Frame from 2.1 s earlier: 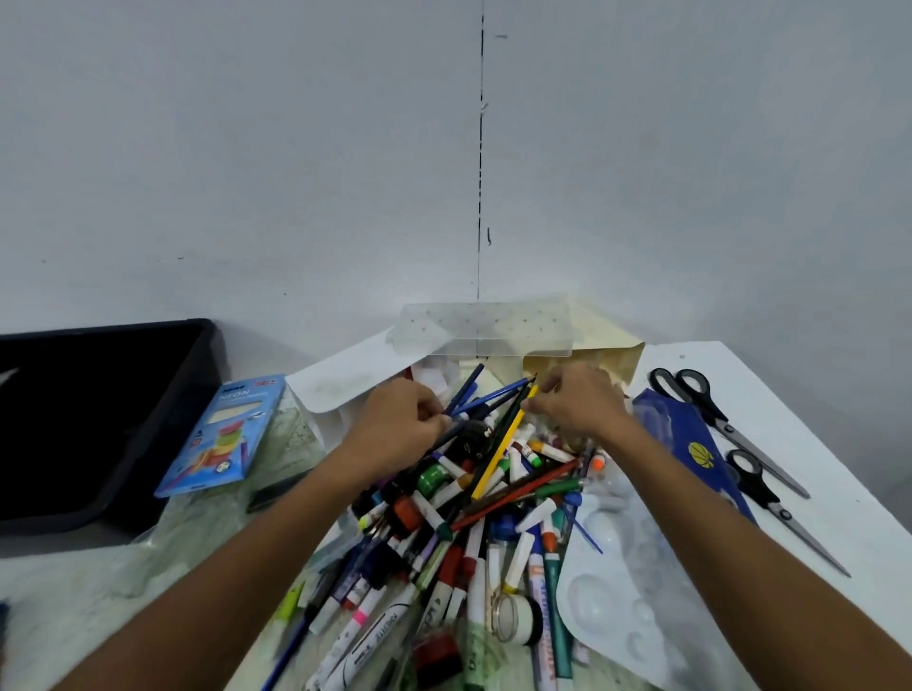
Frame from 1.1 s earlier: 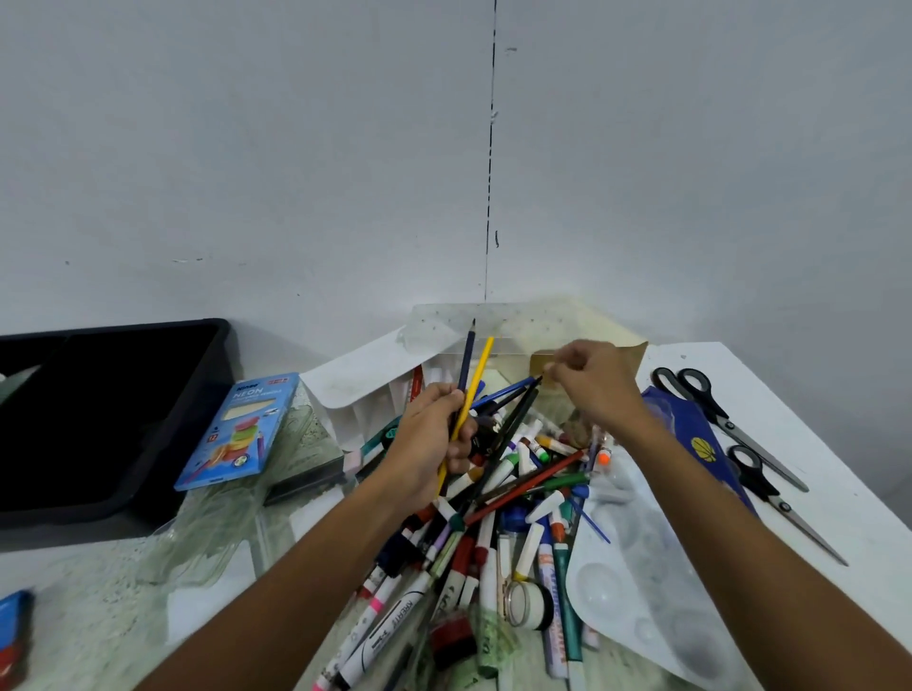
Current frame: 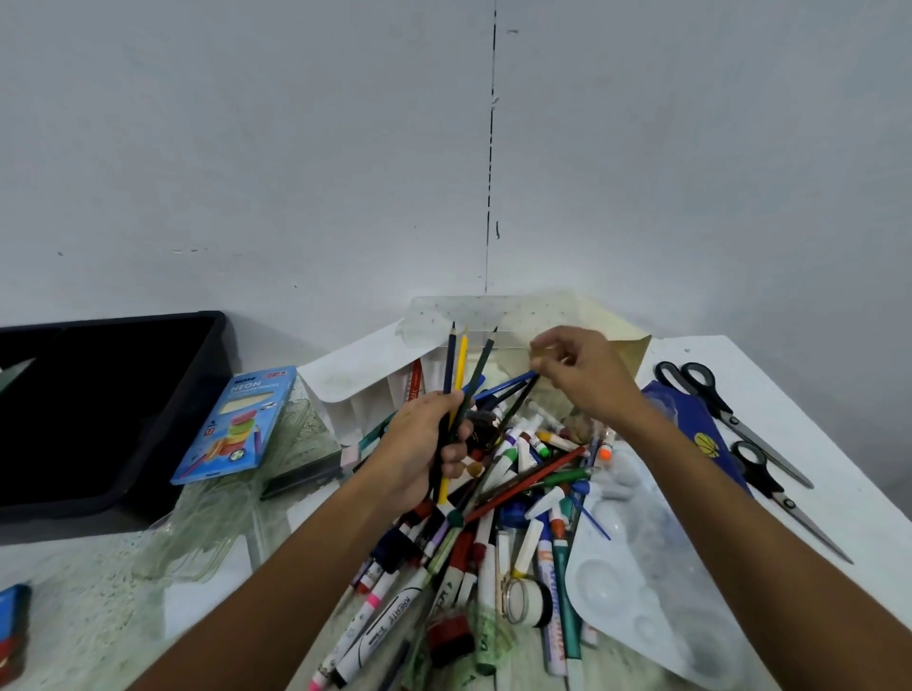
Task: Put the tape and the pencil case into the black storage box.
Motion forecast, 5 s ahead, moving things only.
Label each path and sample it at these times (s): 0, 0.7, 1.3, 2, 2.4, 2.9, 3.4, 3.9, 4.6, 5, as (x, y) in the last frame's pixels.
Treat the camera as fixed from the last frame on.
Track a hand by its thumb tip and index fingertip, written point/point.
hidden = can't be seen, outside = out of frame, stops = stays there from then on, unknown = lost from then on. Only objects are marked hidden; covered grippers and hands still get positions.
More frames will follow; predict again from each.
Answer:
bunch of yellow, navy, green and black pencils: (450, 416) (421, 422) (319, 450) (22, 523) outside outside outside outside outside outside
left hand: (460, 394)/(472, 405) (464, 410)/(453, 418) (361, 443)/(364, 460) (17, 497)/(144, 490) outside/(63, 574) outside outside outside outside outside
right hand: (532, 358)/(529, 349) (484, 420)/(477, 414) (359, 350)/(340, 369) (41, 447)/(40, 435) outside outside outside outside outside outside

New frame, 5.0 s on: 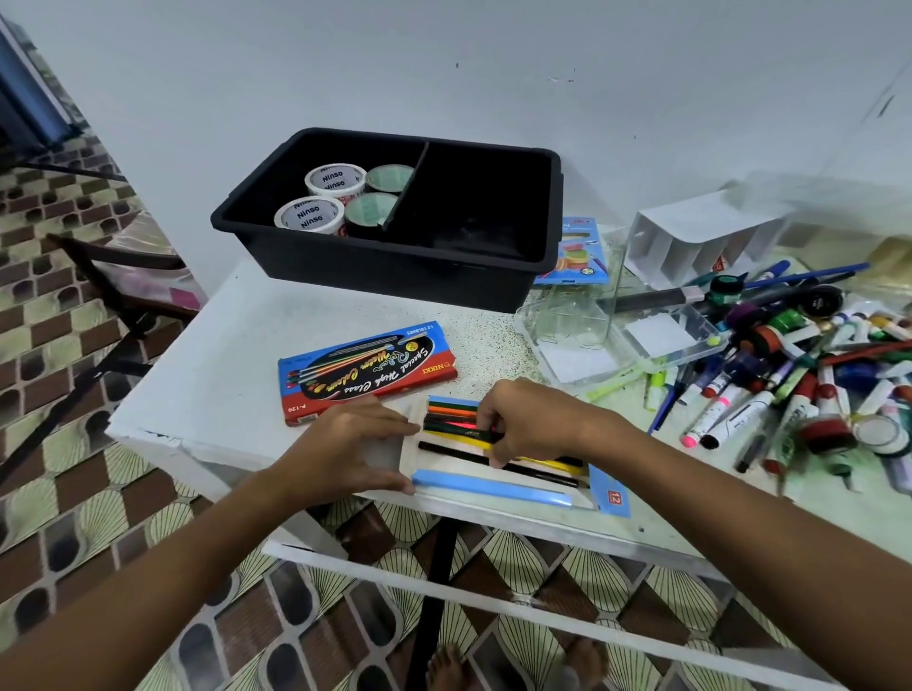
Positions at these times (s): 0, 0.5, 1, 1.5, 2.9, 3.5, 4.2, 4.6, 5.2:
bunch of brown, red, blue and purple pencils: (864, 353) (864, 353) (864, 353) (864, 353) (864, 353) (864, 353) (834, 252) (866, 271) (772, 264)
left hand: (418, 487)/(421, 427) (437, 442)/(438, 416) (462, 451)/(457, 440) (464, 439)/(463, 422) (735, 353)/(721, 344) (863, 338)/(868, 336) (819, 280)/(844, 284) (877, 263)/(900, 279) (803, 265)/(812, 276)
right hand: (485, 461)/(479, 434) (489, 434)/(488, 413) (529, 455)/(510, 410) (534, 445)/(507, 410) (812, 348)/(803, 336) outside outside outside (837, 271)/(809, 266)

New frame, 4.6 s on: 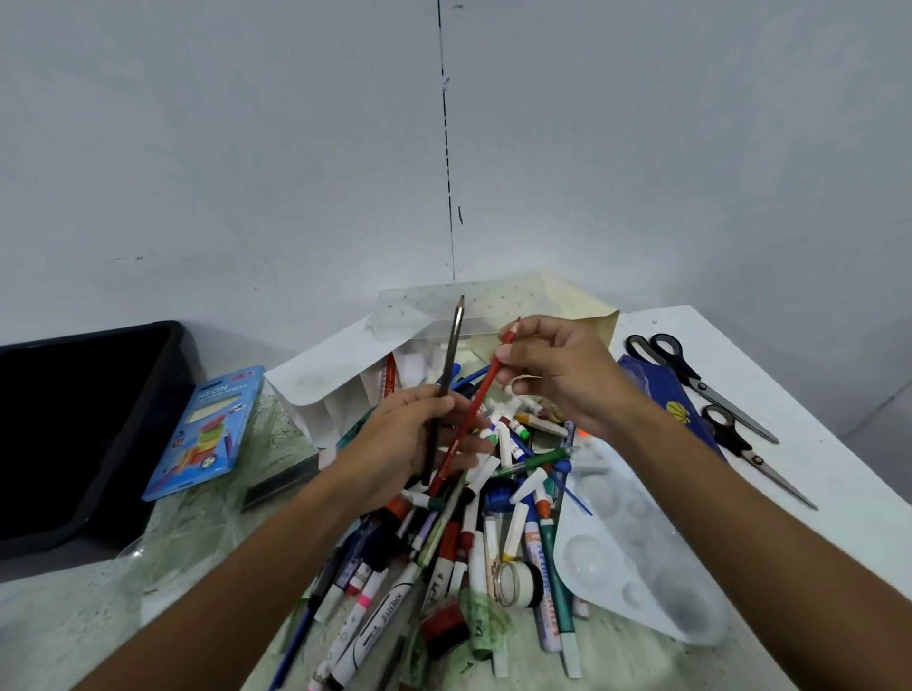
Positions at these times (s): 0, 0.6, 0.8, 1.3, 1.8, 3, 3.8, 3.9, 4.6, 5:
bunch of brown, red, blue and purple pencils: (456, 399) (384, 408) (366, 410) (355, 369) (371, 388) (363, 389) (188, 455) (142, 490) outside outside
left hand: (448, 399)/(472, 409) (394, 413)/(412, 418) (376, 412)/(395, 419) (359, 371)/(384, 379) (367, 389)/(386, 395) (371, 395)/(389, 398) (92, 493)/(196, 496) (23, 519)/(156, 501) outside outside
right hand: (496, 356)/(500, 342) (470, 380)/(457, 375) (463, 382)/(466, 388) (441, 364)/(435, 363) (483, 352)/(466, 348) (395, 380)/(396, 324) (162, 409)/(140, 399) (104, 445)/(90, 422) outside outside

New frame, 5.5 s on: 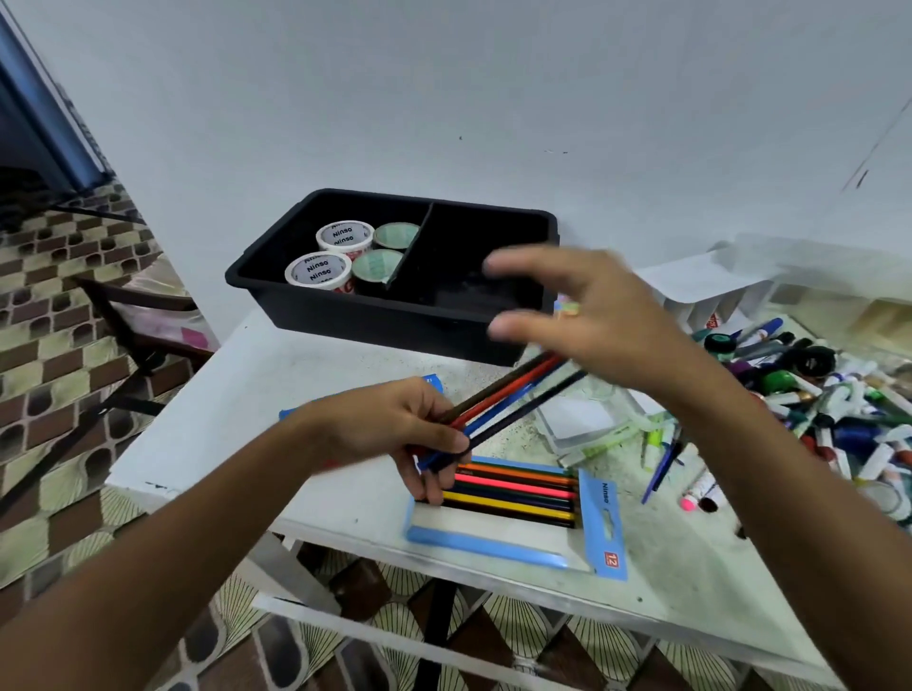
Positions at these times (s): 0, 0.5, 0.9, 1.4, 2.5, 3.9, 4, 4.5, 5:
bunch of brown, red, blue and purple pencils: (506, 399) (483, 461) (474, 483) (488, 488) (496, 513) (506, 535) (505, 535) (497, 536) (486, 527)
left hand: (466, 441)/(463, 463) (425, 471)/(417, 480) (406, 474)/(398, 483) (427, 463)/(430, 464) (416, 531)/(415, 491) (464, 508)/(473, 502) (469, 513)/(474, 501) (468, 533)/(467, 473) (428, 448)/(419, 399)
right hand: (487, 323)/(483, 253) (473, 486)/(480, 497) (441, 477)/(445, 505) (463, 492)/(456, 503) (488, 515)/(485, 510) (526, 508)/(523, 501) (522, 509)/(520, 499) (486, 517)/(488, 470) (468, 543)/(448, 457)

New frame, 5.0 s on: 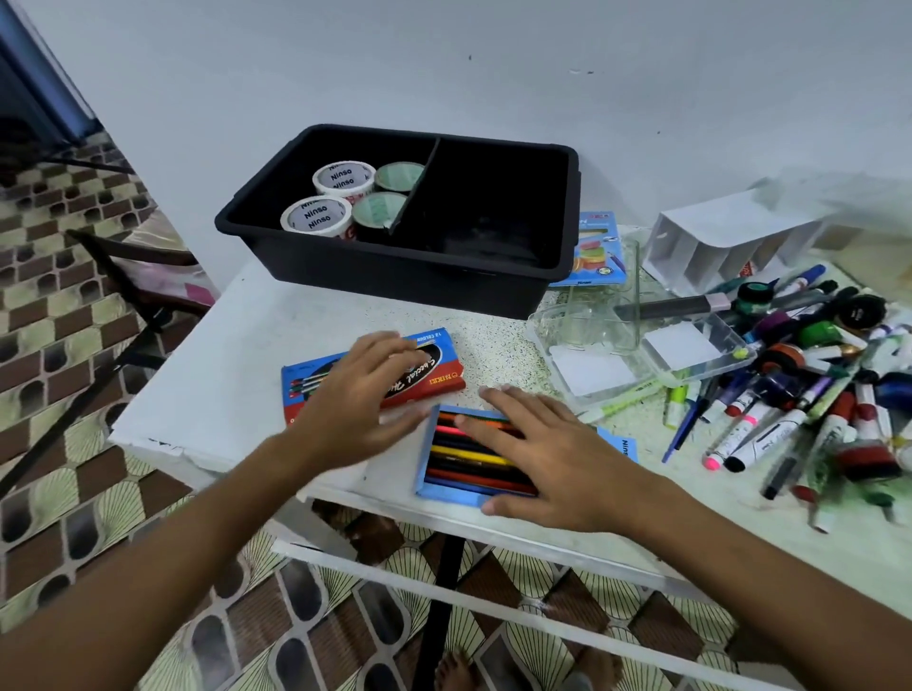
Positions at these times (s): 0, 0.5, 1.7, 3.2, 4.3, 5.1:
blue Ninso neon pencil box sleeve: (594, 249) (594, 249) (589, 242) (545, 385) (331, 424) (359, 456)
left hand: (436, 405)/(426, 353) (400, 395)/(402, 344) (571, 293)/(563, 241) (509, 360)/(538, 322) (322, 475)/(339, 365) (340, 492)/(374, 384)
right hand: (479, 501)/(457, 414) (460, 508)/(433, 453) (575, 286)/(569, 243) (611, 447)/(557, 293) (454, 512)/(428, 425) (477, 523)/(455, 463)

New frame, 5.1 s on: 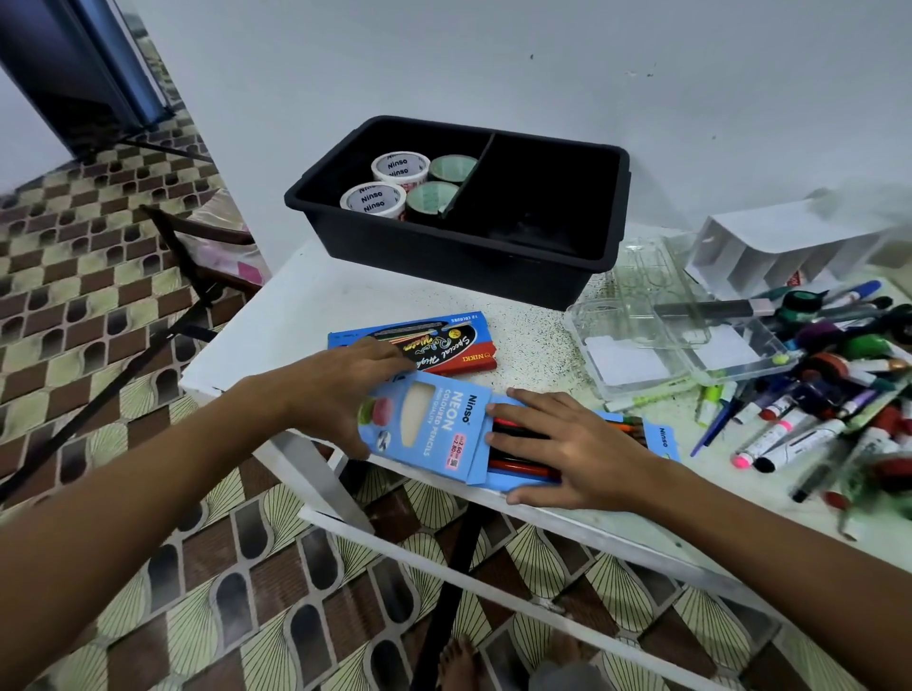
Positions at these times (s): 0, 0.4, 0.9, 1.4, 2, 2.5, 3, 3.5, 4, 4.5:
bunch of yellow, navy, green and black pencils: hidden (533, 454) (554, 456) (506, 453) hidden hidden hidden hidden hidden hidden
bunch of brown, red, blue and purple pencils: (524, 469) (534, 476) (552, 479) (504, 476) hidden hidden hidden hidden hidden hidden
light blue pencil box inner tray: (563, 454) (571, 459) (571, 460) (519, 457) (498, 450) (499, 448) (500, 448) (498, 445) (530, 304) (586, 186)
blue Ninso neon pencil box sleeve: (399, 419) (420, 442) (426, 444) (405, 433) (408, 431) (407, 428) (406, 432) (406, 432) (442, 361) (531, 279)
left hand: (379, 449)/(418, 355) (417, 487)/(441, 383) (468, 494)/(473, 397) (430, 485)/(447, 394) (436, 478)/(452, 391) (433, 473)/(448, 393) (435, 475)/(446, 395) (438, 478)/(445, 394) (491, 387)/(453, 298) (561, 295)/(511, 209)
right hand: (505, 490)/(488, 435) (511, 516)/(500, 409) (566, 523)/(552, 431) (566, 508)/(552, 405) (497, 498)/(488, 412) (512, 482)/(509, 448) (483, 477)/(498, 399) (481, 474)/(485, 393) (554, 334)/(563, 278) (610, 212)/(619, 161)

